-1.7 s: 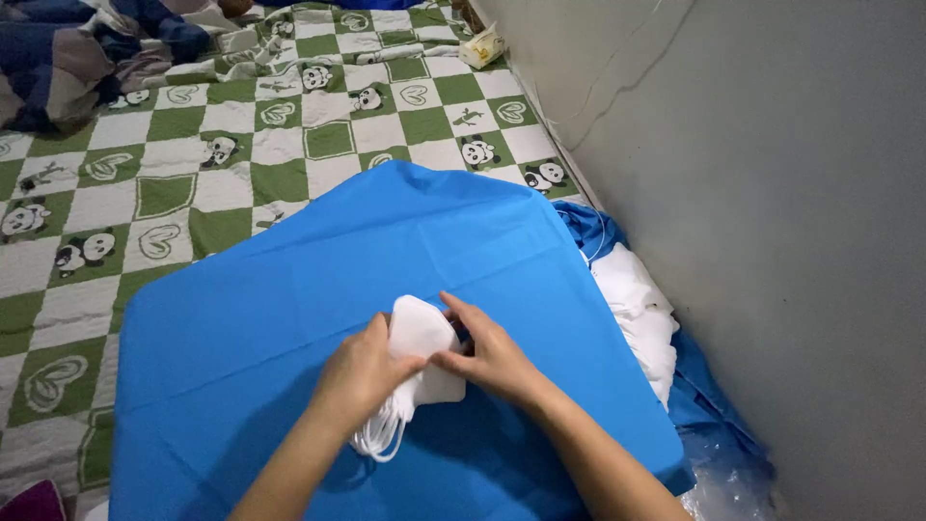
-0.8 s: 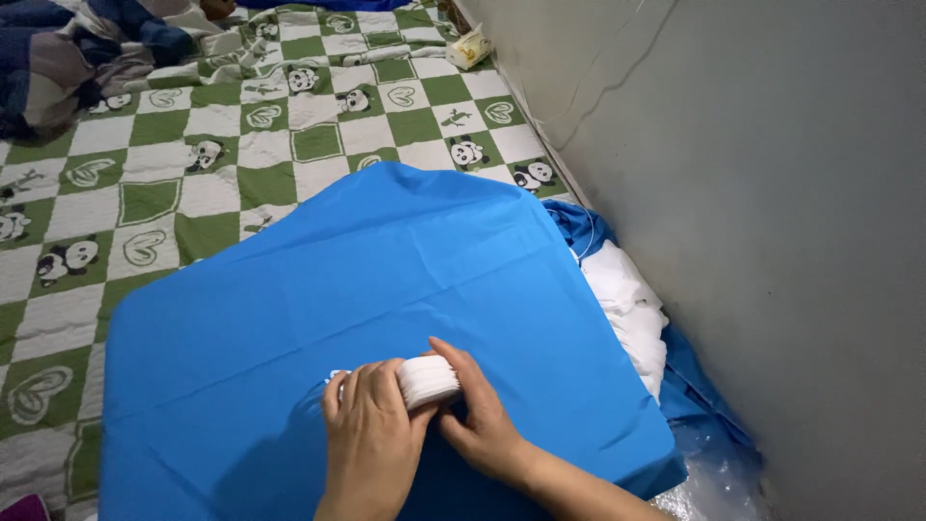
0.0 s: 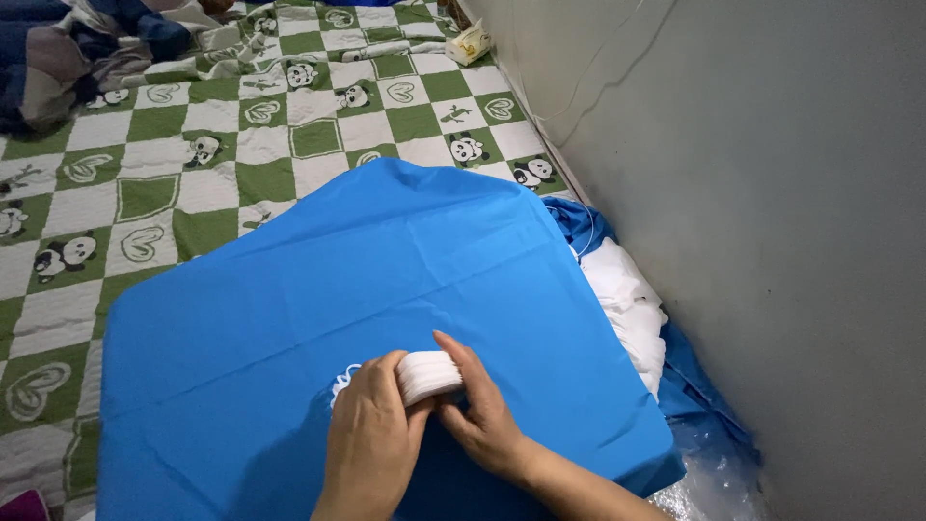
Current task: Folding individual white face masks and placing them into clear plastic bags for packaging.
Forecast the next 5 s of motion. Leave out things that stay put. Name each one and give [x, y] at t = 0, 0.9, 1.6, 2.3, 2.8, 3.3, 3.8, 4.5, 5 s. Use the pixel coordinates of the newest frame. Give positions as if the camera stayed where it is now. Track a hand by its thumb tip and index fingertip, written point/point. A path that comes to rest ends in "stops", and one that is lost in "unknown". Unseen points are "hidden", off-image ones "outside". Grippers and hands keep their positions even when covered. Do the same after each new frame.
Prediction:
stack of white face masks: [421, 378] [410, 386] [401, 388] [417, 386] [398, 403] [410, 403] stops
left hand: [430, 401]/[404, 357] [427, 406]/[400, 370] [419, 406]/[402, 365] [429, 403]/[406, 364] [400, 450]/[373, 370] [385, 436]/[372, 405] [318, 438]/[313, 420] [326, 444]/[323, 419] [327, 446]/[324, 420]
right hand: [447, 400]/[438, 338] [438, 407]/[435, 343] [446, 412]/[427, 355] [455, 413]/[445, 330] [452, 394]/[442, 341] [464, 387]/[464, 339] [702, 364]/[712, 333] [641, 489]/[686, 448] [692, 459]/[714, 473]

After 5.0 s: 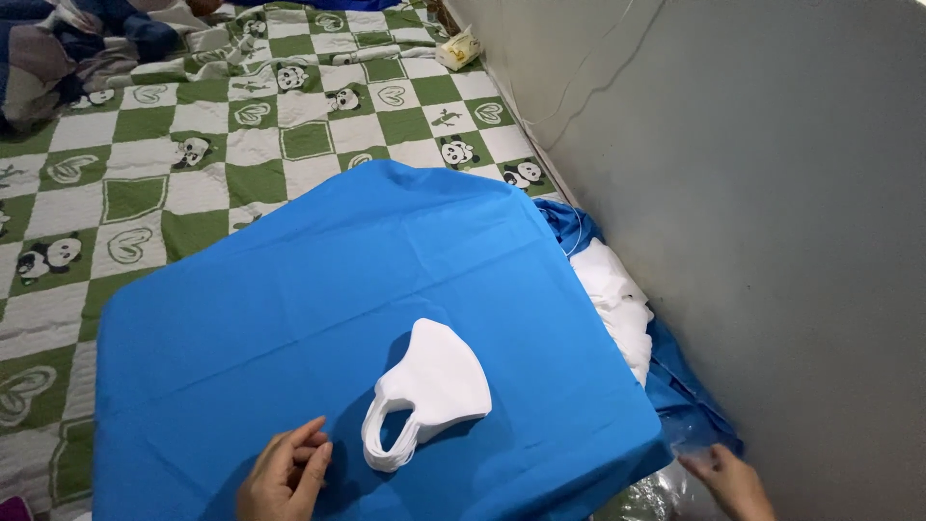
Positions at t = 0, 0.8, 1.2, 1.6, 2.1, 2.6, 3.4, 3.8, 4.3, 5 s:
stack of white face masks: [433, 386] [433, 386] [433, 386] [433, 386] [433, 386] [433, 386] [433, 386] [420, 396] [416, 409] [376, 406]
clear plastic bag: [694, 441] [485, 269] [334, 272] [317, 292] [280, 270] [310, 301] [283, 321] [295, 320] [323, 313] [346, 308]
left hand: [327, 444]/[324, 418] [398, 407]/[401, 319] [320, 350]/[327, 311] [315, 348]/[217, 300] [205, 370]/[195, 298] [278, 340]/[257, 289] [304, 354]/[300, 315] [308, 356]/[306, 329] [336, 343]/[337, 327] [346, 350]/[356, 336]
right hand: [679, 453]/[701, 466] [448, 393]/[432, 342] [370, 402]/[352, 346] [412, 310]/[389, 308] [400, 306]/[382, 291] [341, 376]/[323, 340] [442, 376]/[463, 319] [435, 380]/[448, 330] [437, 394]/[439, 366] [398, 381]/[371, 352]

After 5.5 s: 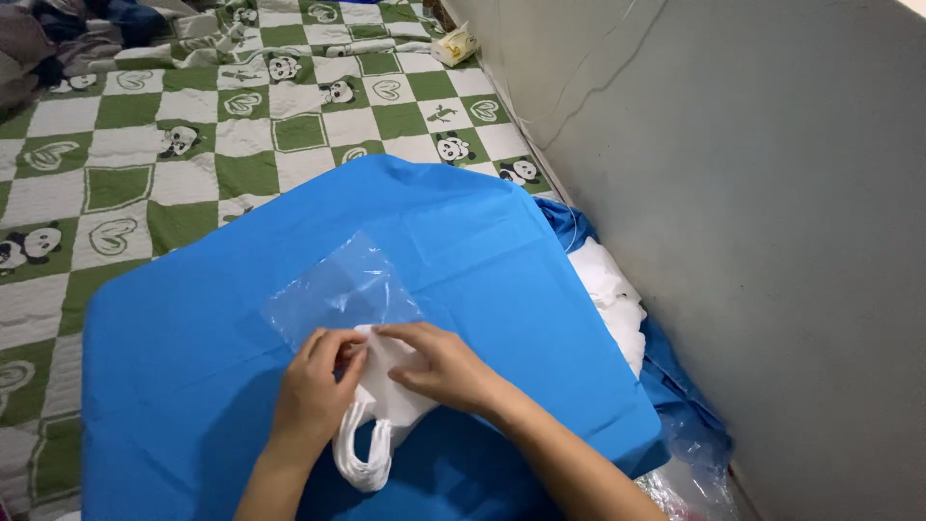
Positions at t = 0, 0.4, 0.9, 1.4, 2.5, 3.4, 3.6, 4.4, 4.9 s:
stack of white face masks: [382, 394] [376, 383] [380, 375] [378, 379] [367, 373] [390, 334] [386, 325] [369, 302] [348, 298]
clear plastic bag: [344, 297] [339, 295] [345, 295] [341, 295] [337, 304] [370, 291] [366, 289] [358, 293] [340, 303]
left hand: [361, 354]/[362, 340] [362, 363]/[336, 321] [332, 358]/[251, 342] [361, 374]/[329, 337] [347, 371]/[342, 344] [359, 360]/[372, 339] [348, 359]/[362, 334] [357, 356]/[367, 339] [379, 370]/[379, 344]
right hand: [396, 373]/[377, 329] [402, 359]/[380, 336] [402, 355]/[392, 318] [402, 357]/[389, 320] [386, 354]/[354, 349] [414, 333]/[357, 323] [408, 327]/[355, 305] [390, 314]/[343, 278] [361, 330]/[332, 296]

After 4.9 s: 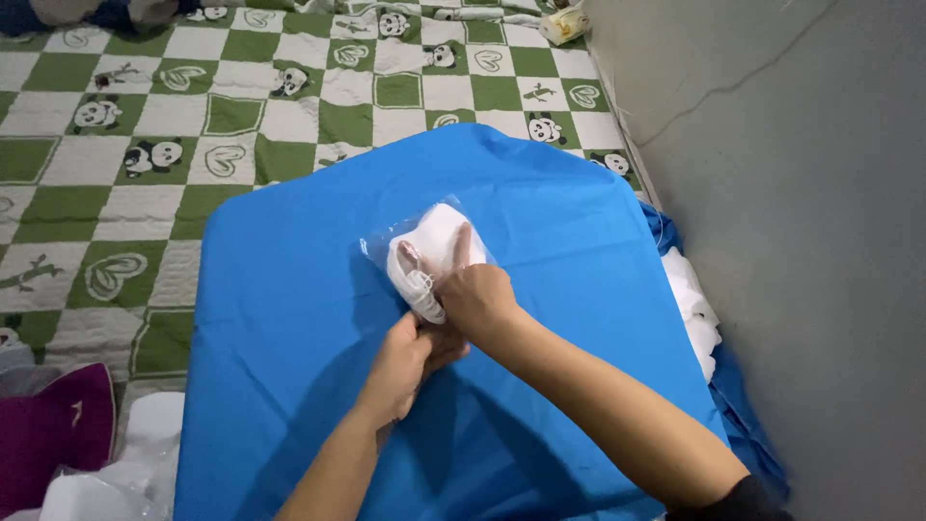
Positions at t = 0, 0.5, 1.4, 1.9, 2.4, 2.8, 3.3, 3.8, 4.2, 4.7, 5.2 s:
left hand: [454, 329]/[456, 305] [388, 311]/[343, 271] [446, 345]/[409, 299] [422, 303]/[415, 258] [411, 303]/[422, 265] [421, 310]/[432, 275] [417, 299]/[420, 283] [424, 315]/[418, 293] [429, 339]/[422, 293] [408, 307]/[412, 297] [405, 289]/[394, 294]
right hand: [443, 288]/[420, 249] [465, 328]/[439, 280] [456, 331]/[464, 280] [484, 313]/[476, 285] [480, 279]/[456, 262] [465, 343]/[461, 290] [485, 334]/[467, 302] [487, 316]/[472, 304] [488, 314]/[481, 304] [485, 292]/[484, 290] [486, 274]/[489, 271]

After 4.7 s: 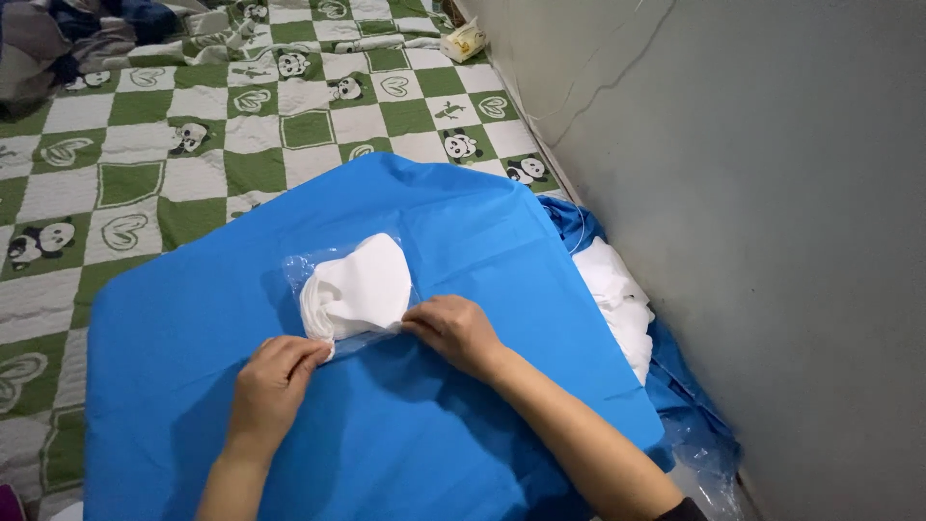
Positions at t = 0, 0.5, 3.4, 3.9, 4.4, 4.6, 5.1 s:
left hand: [325, 356]/[329, 344] [321, 337]/[313, 345] [332, 433]/[297, 373] [396, 376]/[391, 340] [395, 378]/[391, 345] [394, 376]/[391, 342] [388, 374]/[383, 345]
right hand: [403, 324]/[403, 321] [404, 304]/[408, 301] [655, 387]/[670, 383] [638, 354]/[661, 362] [617, 369]/[658, 345] [618, 370]/[664, 347] [621, 372]/[667, 345]

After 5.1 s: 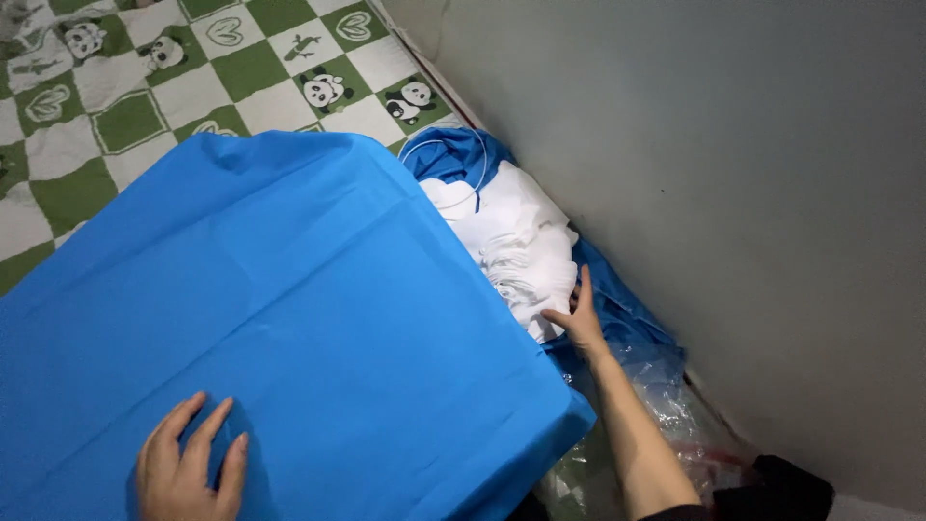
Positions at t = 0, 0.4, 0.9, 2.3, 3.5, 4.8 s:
loose stack of white face masks: [538, 294] [538, 294] [538, 294] [527, 265] [368, 478] [405, 275]
left hand: [240, 433]/[224, 401] [233, 443]/[213, 406] [229, 444]/[211, 406] [235, 441]/[216, 404] [214, 434]/[189, 365] [206, 426]/[199, 389]
right hand: [542, 310]/[585, 264] [562, 290]/[585, 263] [552, 336]/[566, 286] [543, 264]/[549, 256] [426, 395]/[381, 298] [449, 263]/[468, 229]

